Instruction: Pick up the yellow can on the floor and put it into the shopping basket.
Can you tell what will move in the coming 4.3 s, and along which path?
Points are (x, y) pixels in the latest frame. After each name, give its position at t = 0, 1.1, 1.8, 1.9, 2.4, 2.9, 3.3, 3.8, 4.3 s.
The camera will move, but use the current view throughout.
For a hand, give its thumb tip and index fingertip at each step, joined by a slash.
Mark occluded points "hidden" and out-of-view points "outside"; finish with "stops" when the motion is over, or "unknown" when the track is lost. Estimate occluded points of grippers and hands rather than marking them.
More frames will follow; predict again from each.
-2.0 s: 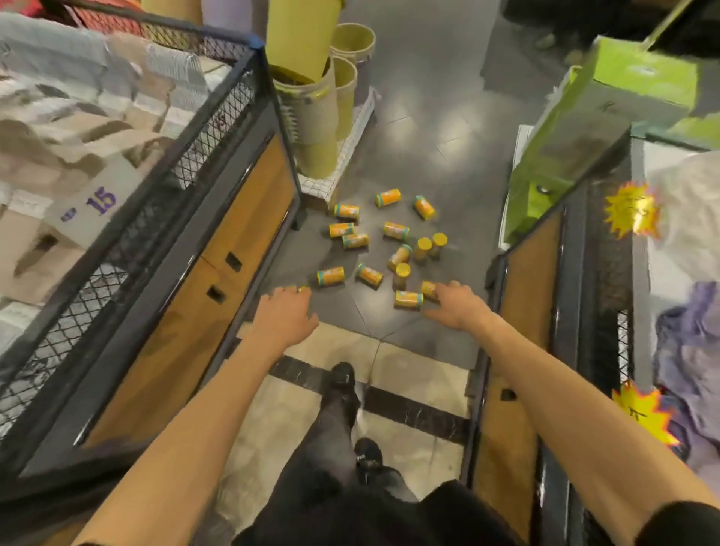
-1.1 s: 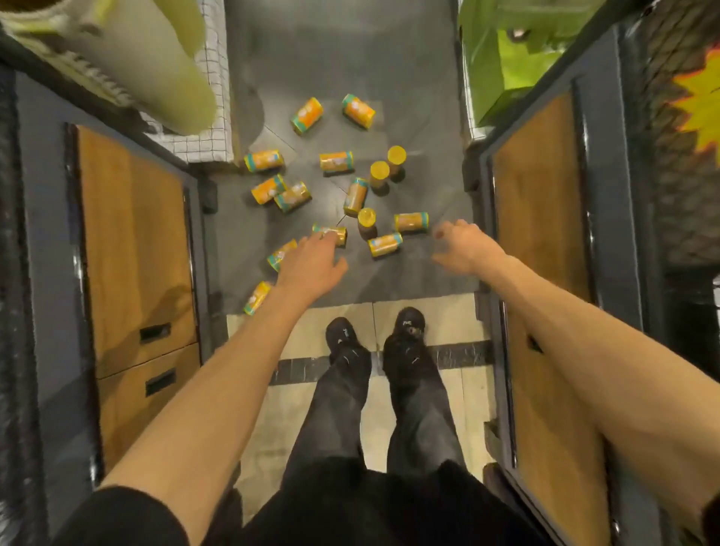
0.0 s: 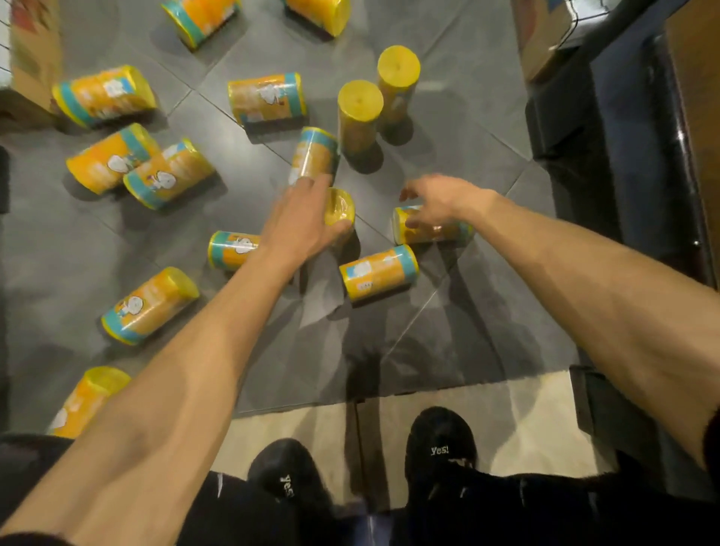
yellow can with teal band: (339, 211) (325, 207) hidden hidden hidden hidden hidden hidden hidden
yellow can with teal band: (431, 224) (453, 186) hidden hidden hidden hidden hidden hidden hidden
left hand: (347, 223)/(326, 184) (349, 225)/(300, 170) unknown
right hand: (407, 225)/(404, 197) (416, 195)/(431, 159) unknown

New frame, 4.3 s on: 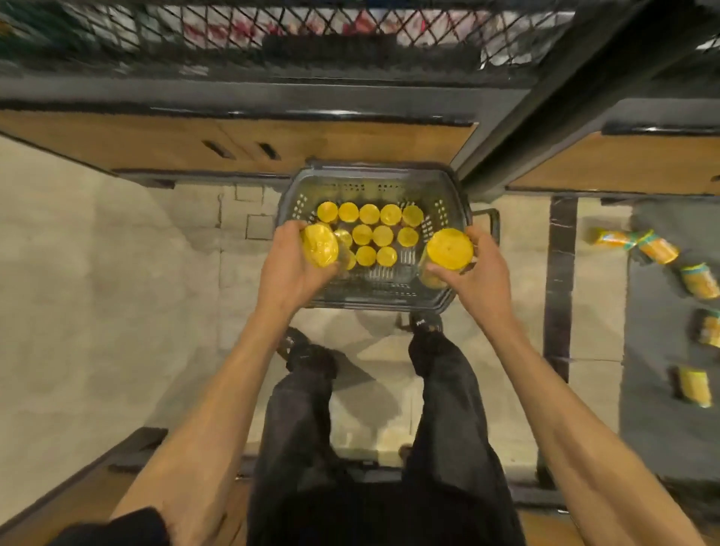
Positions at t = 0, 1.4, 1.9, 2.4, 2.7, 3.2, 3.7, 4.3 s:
yellow can with teal band: (323, 247) (318, 204) stops
yellow can with teal band: (446, 254) (415, 254) stops
left hand: (343, 261)/(310, 227) (333, 212)/(313, 198) (332, 210)/(314, 197) (339, 220)/(325, 206) (372, 219)/(363, 205) (494, 183)/(481, 157) outside outside
right hand: (424, 266)/(464, 228) (405, 252)/(434, 251) (403, 254)/(427, 252) (421, 246)/(428, 241) (444, 231)/(452, 216) (620, 218)/(622, 205) outside outside

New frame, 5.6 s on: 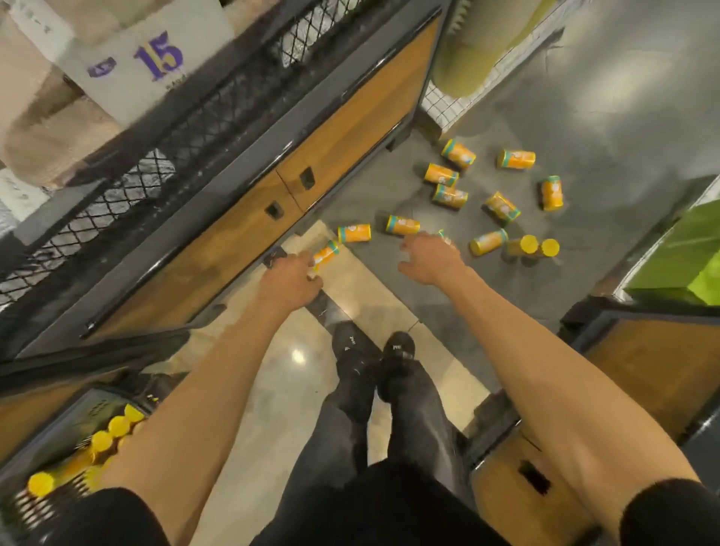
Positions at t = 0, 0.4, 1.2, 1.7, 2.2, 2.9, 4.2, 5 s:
yellow can with teal band: (325, 254) (325, 254) (325, 255) (324, 257) (334, 256) (309, 343) outside outside
yellow can with teal band: (354, 233) (354, 233) (353, 235) (355, 237) (375, 234) (379, 262) outside outside
left hand: (317, 278)/(310, 264) (333, 257)/(324, 248) (338, 250)/(329, 236) (338, 256)/(326, 248) (345, 256)/(328, 248) (340, 342)/(274, 340) outside outside
right hand: (400, 262)/(407, 246) (375, 238)/(377, 225) (341, 239)/(343, 226) (343, 244)/(346, 227) (365, 240)/(376, 217) (376, 290)/(362, 228) outside outside

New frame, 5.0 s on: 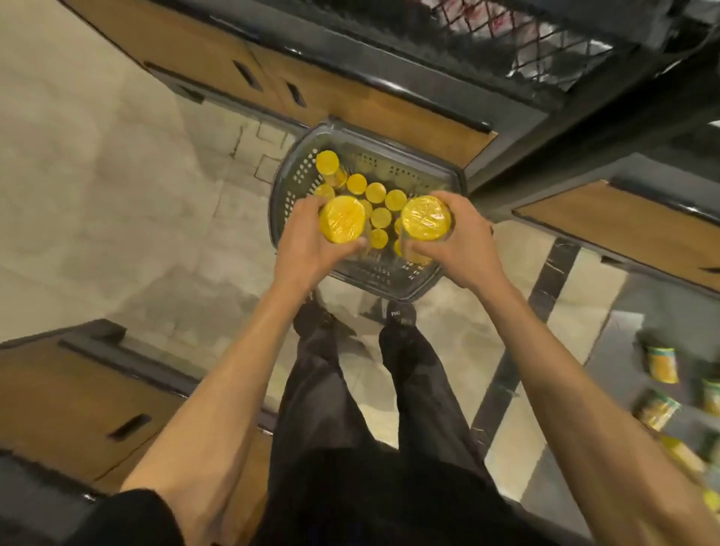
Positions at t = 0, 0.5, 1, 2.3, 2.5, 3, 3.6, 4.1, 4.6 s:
yellow can with teal band: (343, 222) (341, 176) (353, 174) (359, 163) hidden hidden hidden hidden hidden
yellow can with teal band: (424, 226) (384, 188) (376, 183) (378, 172) hidden hidden hidden hidden hidden
left hand: (367, 242)/(330, 201) (346, 196)/(334, 164) (355, 189)/(349, 159) (364, 162)/(369, 135) (429, 174)/(425, 145) outside outside outside outside
right hand: (405, 246)/(429, 196) (373, 201)/(393, 177) (365, 191)/(388, 173) (422, 201)/(442, 186) (495, 215)/(521, 199) outside outside outside outside

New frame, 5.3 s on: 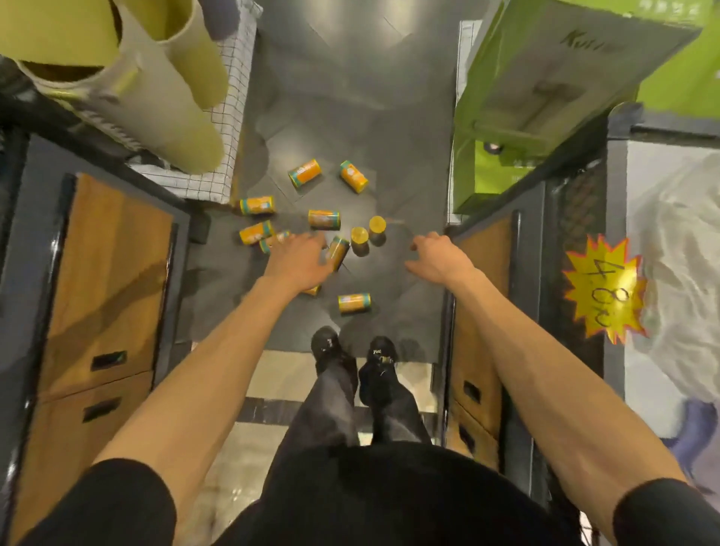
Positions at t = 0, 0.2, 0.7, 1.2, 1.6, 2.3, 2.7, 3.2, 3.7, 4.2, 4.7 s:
yellow can with teal band: (359, 240) (359, 240) (359, 240) (360, 235) (361, 236) (339, 245) (305, 249) (220, 308) (125, 542) outside outside
yellow can with teal band: (377, 229) (377, 229) (377, 229) (375, 226) (374, 226) (374, 240) (349, 231) (303, 248) (192, 399) outside outside
left hand: (331, 261)/(321, 247) (336, 250)/(330, 239) (351, 242)/(347, 233) (365, 244)/(357, 227) (366, 247)/(360, 228) (346, 250)/(332, 234) (316, 253)/(296, 233) (242, 313)/(189, 293) outside outside outside
right hand: (406, 264)/(412, 248) (397, 253)/(404, 241) (383, 240)/(388, 231) (374, 236)/(371, 218) (374, 236)/(372, 217) (368, 248)/(375, 227) (337, 241)/(351, 215) (293, 273)/(289, 218) (198, 438)/(148, 369) outside outside

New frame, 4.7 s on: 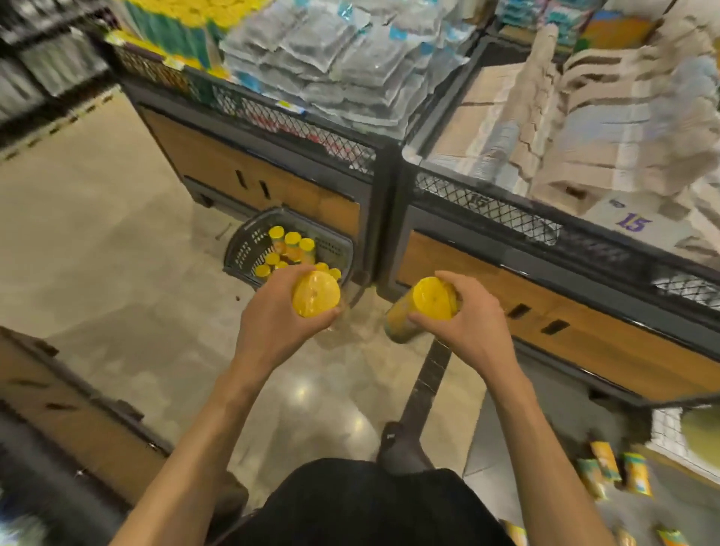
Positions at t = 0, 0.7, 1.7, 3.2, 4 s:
yellow can with teal band: (317, 296) (278, 197) (301, 229) (319, 251) (294, 201)
yellow can with teal band: (423, 307) (347, 197) (321, 237) (331, 260) (307, 214)
left hand: (341, 312)/(314, 268) (295, 206)/(272, 183) (300, 238)/(302, 224) (316, 257)/(317, 243) (283, 198)/(284, 190)
right hand: (409, 315)/(435, 271) (336, 200)/(352, 179) (313, 243)/(326, 232) (324, 262)/(338, 254) (321, 214)/(333, 211)

